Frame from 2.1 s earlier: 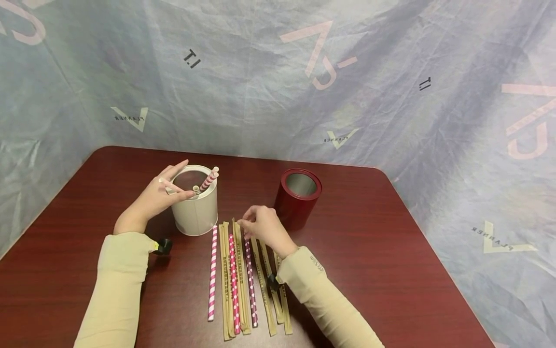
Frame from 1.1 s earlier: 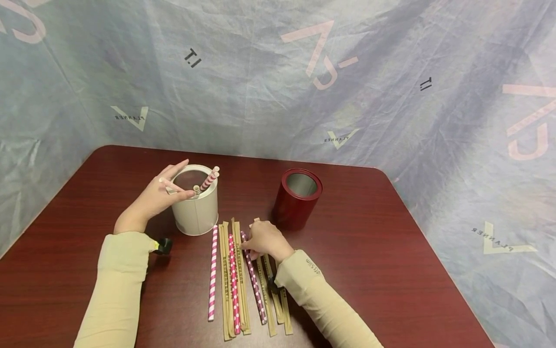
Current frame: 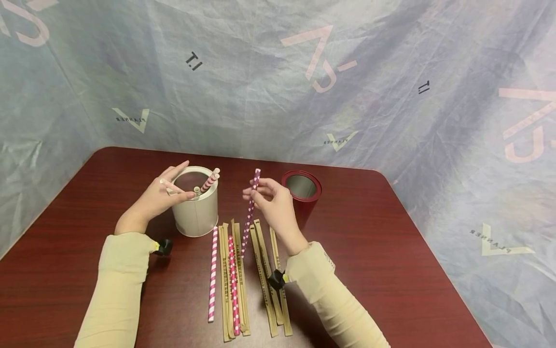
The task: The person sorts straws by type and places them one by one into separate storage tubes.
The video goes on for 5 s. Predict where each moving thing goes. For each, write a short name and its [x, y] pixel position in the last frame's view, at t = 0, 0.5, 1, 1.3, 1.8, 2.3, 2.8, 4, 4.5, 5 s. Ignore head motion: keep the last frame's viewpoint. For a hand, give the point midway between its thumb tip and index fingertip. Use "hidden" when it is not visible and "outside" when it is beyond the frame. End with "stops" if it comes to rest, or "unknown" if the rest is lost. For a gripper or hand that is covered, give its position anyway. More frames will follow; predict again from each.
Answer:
purple patterned straw: [250, 213] [252, 174] [233, 177] [226, 178] [216, 181] [211, 182] stops
right hand: [249, 187] [263, 164] [246, 167] [236, 168] [221, 174] [214, 176] [212, 178] [223, 206] [224, 235] [231, 256]

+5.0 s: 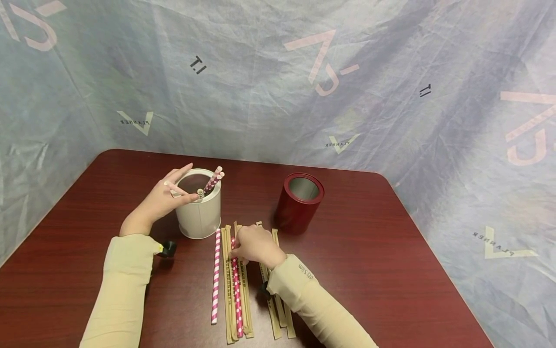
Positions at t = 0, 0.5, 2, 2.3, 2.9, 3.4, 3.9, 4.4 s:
hot pink dotted straw: [236, 288] [236, 288] [233, 286] [235, 281] [239, 255] [239, 231] [241, 206] [247, 187]
right hand: [234, 258] [235, 261] [232, 257] [232, 253] [240, 228] [241, 210] [239, 194] [248, 181]

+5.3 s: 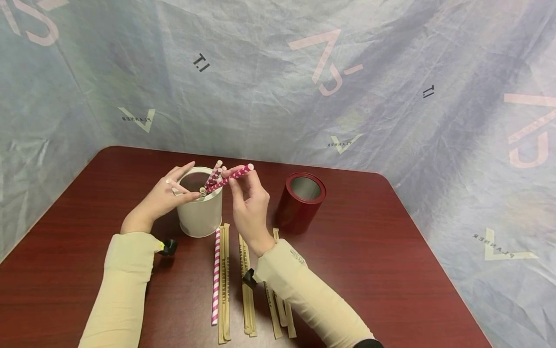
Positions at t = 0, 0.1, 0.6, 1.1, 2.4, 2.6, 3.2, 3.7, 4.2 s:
hot pink dotted straw: [226, 181] [223, 181] [216, 183] [213, 186] stops
left hand: [196, 179] [196, 179] [196, 179] [197, 181] [197, 179] [197, 180] [199, 188] [198, 185] [197, 195]
right hand: [229, 173] [225, 174] [214, 181] [213, 183] [222, 204] [219, 221] [218, 256] stops

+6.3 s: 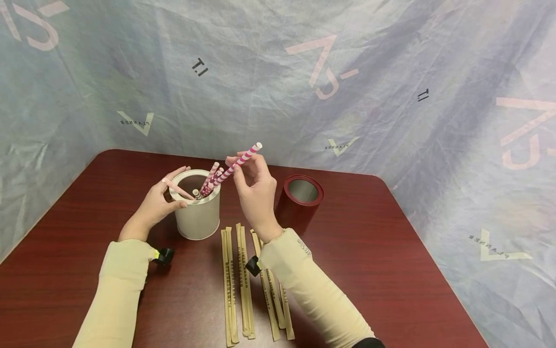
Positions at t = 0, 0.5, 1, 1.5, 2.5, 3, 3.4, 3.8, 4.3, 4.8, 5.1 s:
pink and white striped straw: [231, 170] [220, 175] [216, 177] [212, 180] stops
left hand: [193, 199] [187, 186] [187, 186] [187, 186] [186, 186] [186, 187] [185, 186] [185, 187] [188, 190] [189, 194] [184, 187]
right hand: [234, 160] [224, 164] [220, 167] [214, 174] [259, 184] [300, 177] [306, 181] [306, 186] [308, 190] [311, 196] [314, 198]

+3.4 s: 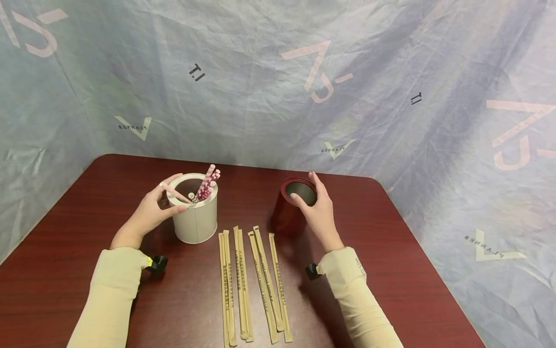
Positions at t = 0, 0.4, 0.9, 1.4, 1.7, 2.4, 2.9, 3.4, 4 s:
left hand: [183, 189] [183, 190] [186, 193] [187, 197] [182, 190] [172, 191] [164, 208] [201, 235] [223, 260]
right hand: [303, 182] [303, 188] [305, 192] [308, 198] [311, 200] stops

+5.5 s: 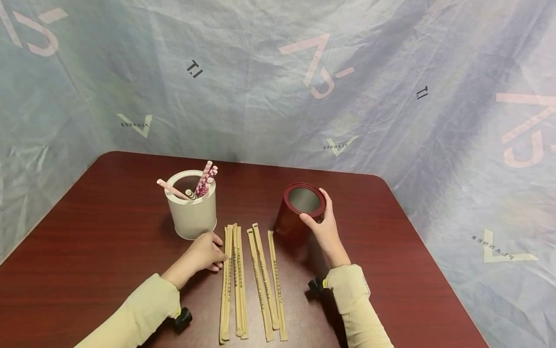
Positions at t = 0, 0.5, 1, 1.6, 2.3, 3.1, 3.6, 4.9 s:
brown paper-wrapped straw: [225, 285] [222, 277] [222, 272] [225, 269] [238, 237] [245, 187] [264, 181] [289, 192]
left hand: [225, 253] [227, 251] [228, 245] [230, 243] [242, 215] [249, 184] [267, 179] [292, 190]

